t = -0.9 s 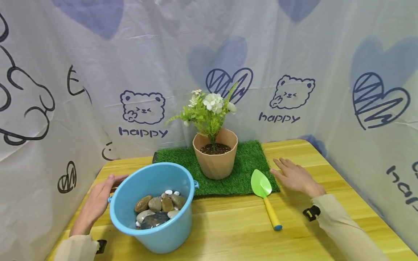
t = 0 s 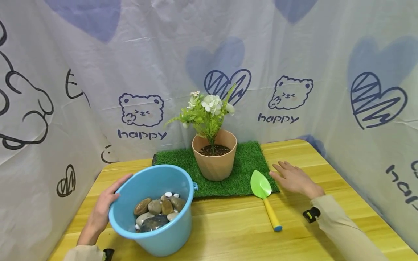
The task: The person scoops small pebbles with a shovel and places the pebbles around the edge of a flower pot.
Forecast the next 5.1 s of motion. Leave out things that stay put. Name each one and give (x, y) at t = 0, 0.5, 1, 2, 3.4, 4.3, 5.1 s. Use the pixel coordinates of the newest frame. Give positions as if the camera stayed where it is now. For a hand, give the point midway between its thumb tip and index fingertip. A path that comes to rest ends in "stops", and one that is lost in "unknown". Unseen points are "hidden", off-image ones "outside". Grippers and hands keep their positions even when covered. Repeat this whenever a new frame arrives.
blue plastic bucket: (153, 210) (154, 210) (162, 209) (186, 205) (209, 202) (214, 202) (215, 202)
left hand: (128, 179) (128, 181) (134, 180) (156, 177) (176, 172) (182, 170) (184, 170)

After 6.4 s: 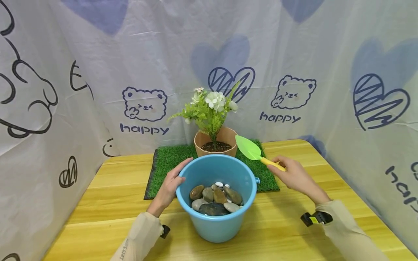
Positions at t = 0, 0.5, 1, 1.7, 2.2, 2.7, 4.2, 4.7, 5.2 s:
green shovel with yellow handle: (261, 159) (249, 156) (241, 159) (240, 163) (237, 163) (233, 168) (226, 188) (229, 185) (223, 185)
right hand: (263, 163) (255, 160) (251, 161) (248, 163) (245, 164) (240, 167) (232, 183) (232, 182) (229, 180)

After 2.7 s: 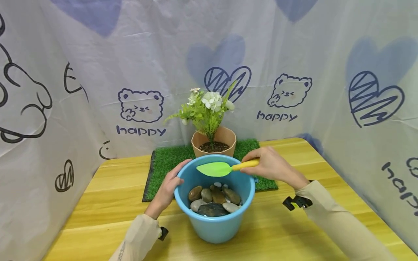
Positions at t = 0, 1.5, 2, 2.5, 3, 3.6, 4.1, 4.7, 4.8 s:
green shovel with yellow handle: (231, 168) (225, 189) (227, 185) (221, 186) (213, 185) (218, 181) (219, 183) stops
right hand: (238, 166) (230, 183) (230, 182) (227, 180) (219, 176) (225, 176) (226, 178) stops

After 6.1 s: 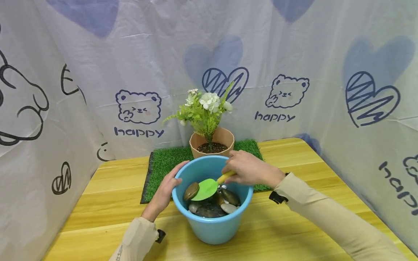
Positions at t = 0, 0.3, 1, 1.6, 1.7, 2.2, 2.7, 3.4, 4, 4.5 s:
green shovel with yellow handle: (217, 183) (216, 182) (217, 180) (220, 179) (220, 179) (223, 177) (221, 178) (221, 179) (225, 169) (230, 162)
brown oval pebble: (191, 191) (190, 189) (189, 188) (192, 186) (192, 186) (193, 183) (192, 183) (191, 184) (195, 172) (200, 163)
right hand: (222, 178) (222, 176) (222, 176) (225, 175) (225, 175) (228, 174) (227, 174) (227, 173) (231, 166) (236, 160)

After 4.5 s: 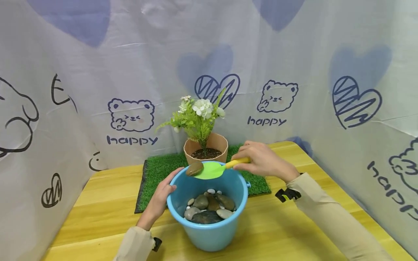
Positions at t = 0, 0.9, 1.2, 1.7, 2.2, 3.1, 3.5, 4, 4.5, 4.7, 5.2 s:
green shovel with yellow handle: (224, 167) (226, 150) (225, 147) (222, 148) (223, 149) (218, 152) (217, 152) (217, 152) (216, 151) (214, 146) (218, 148)
brown oval pebble: (194, 168) (199, 149) (201, 144) (198, 146) (200, 147) (197, 151) stops
right hand: (230, 164) (231, 149) (230, 146) (226, 147) (227, 148) (223, 151) (222, 151) (221, 150) (217, 149) (217, 147) (220, 148)

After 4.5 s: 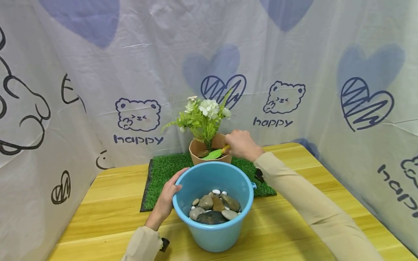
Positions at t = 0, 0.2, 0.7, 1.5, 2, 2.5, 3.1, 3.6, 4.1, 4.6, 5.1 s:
green shovel with yellow handle: (221, 152) (219, 147) (223, 148) (227, 150) (227, 149) (226, 149) (223, 154) (224, 154) (226, 157) (227, 158) (226, 161)
right hand: (223, 149) (223, 148) (226, 149) (232, 150) (233, 150) (231, 149) (229, 153) (229, 155) (231, 156) (232, 157) (231, 160)

